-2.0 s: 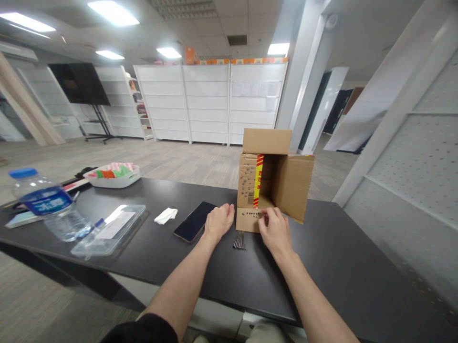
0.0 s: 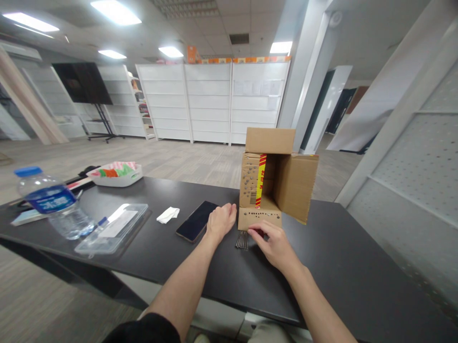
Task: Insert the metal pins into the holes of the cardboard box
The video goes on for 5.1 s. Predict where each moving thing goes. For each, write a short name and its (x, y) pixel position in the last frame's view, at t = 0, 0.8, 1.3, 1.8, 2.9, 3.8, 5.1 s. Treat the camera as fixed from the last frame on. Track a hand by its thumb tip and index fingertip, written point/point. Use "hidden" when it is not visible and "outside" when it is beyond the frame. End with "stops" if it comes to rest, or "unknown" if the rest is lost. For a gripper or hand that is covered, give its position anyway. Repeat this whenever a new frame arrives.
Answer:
thin metal pin: (248, 230) (247, 241) stops
right hand: (251, 231)/(248, 232) (253, 246)/(249, 249) (256, 252)/(250, 253) (257, 251)/(252, 249) (255, 251)/(249, 241) (263, 227)/(261, 222) (270, 215)/(270, 218)

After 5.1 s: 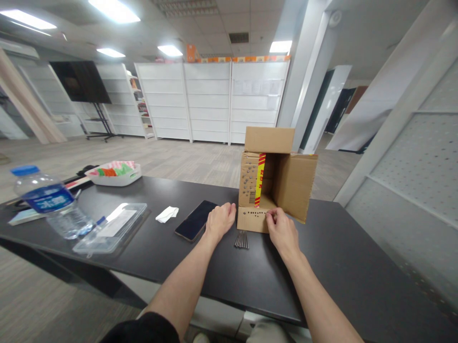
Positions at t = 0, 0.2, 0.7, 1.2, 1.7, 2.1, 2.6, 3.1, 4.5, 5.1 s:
thin metal pin: (268, 213) (268, 213) (268, 213) (267, 214) (266, 216) (266, 216) (264, 220) (253, 230) (248, 243) (248, 243)
right hand: (269, 214)/(269, 217) (270, 214)/(270, 218) (270, 214)/(270, 217) (270, 215)/(270, 216) (268, 216)/(269, 217) (270, 214)/(271, 215) (270, 220)/(268, 221) (260, 233)/(258, 235) (256, 251)/(252, 250) (256, 251)/(253, 249)

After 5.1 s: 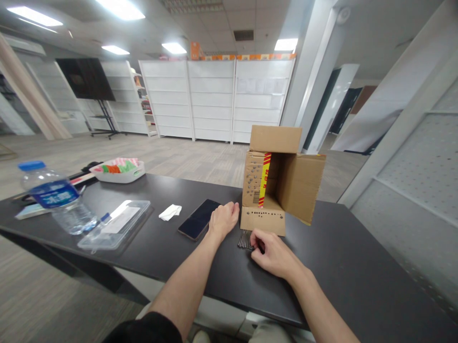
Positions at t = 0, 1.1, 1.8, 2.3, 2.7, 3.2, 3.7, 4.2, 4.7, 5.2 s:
left hand: (237, 205)/(233, 215) (238, 204)/(233, 214) (238, 205)/(232, 212) (235, 206)/(231, 209) (232, 208)/(230, 209) (226, 214)/(234, 215) stops
right hand: (260, 251)/(257, 249) (264, 229)/(266, 230) (264, 231)/(264, 231) (264, 230)/(265, 231) (264, 231)/(264, 231) (263, 231)/(264, 232) (261, 232)/(260, 233) (242, 244)/(245, 234) (239, 250)/(240, 232) (240, 250)/(240, 234)

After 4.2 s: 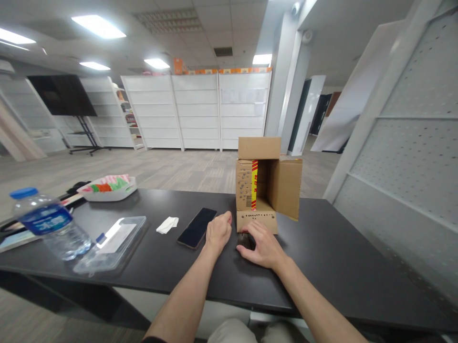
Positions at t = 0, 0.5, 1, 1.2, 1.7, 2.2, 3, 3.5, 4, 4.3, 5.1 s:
thin metal pin: hidden hidden hidden hidden hidden hidden hidden (240, 240) (241, 231) (249, 218) (249, 213)
right hand: (240, 246)/(242, 236) (238, 252)/(238, 235) (239, 252)/(238, 237) (238, 252)/(237, 237) (239, 251)/(238, 238) (240, 250)/(238, 238) (241, 246)/(238, 239) (241, 241)/(238, 241) (244, 231)/(238, 232) (256, 219)/(249, 218) (255, 213)/(250, 212)

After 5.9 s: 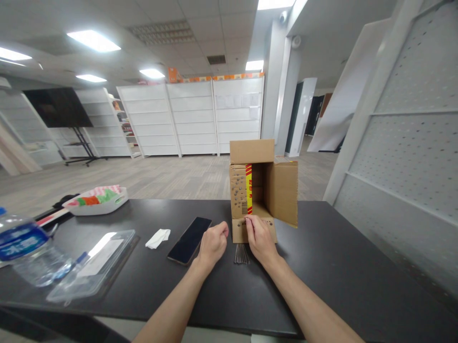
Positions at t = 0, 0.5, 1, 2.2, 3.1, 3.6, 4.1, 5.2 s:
left hand: (220, 234)/(224, 239) (226, 215)/(230, 219) (229, 219)/(232, 224) (227, 219)/(229, 224) stops
right hand: (249, 221)/(243, 220) (246, 223)/(242, 224) (245, 223)/(241, 225) (245, 224)/(242, 226) (246, 225)/(242, 226) (247, 225)/(243, 228) (244, 234)/(242, 234) (234, 265)/(236, 248)

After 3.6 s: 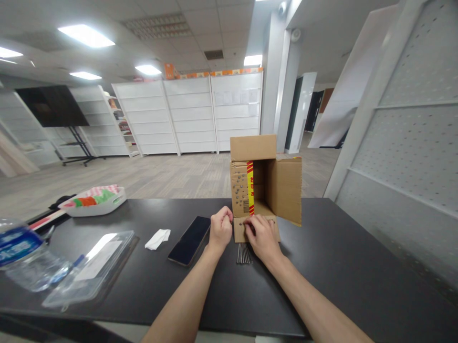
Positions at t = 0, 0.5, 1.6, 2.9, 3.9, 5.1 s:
thin metal pin: hidden (239, 253) (239, 253) (239, 253) (238, 249) (249, 222)
right hand: (250, 225)/(246, 227) (246, 233)/(244, 233) (237, 265)/(239, 248) (238, 267)/(238, 248) (235, 256)/(239, 252) (256, 220)/(251, 219)

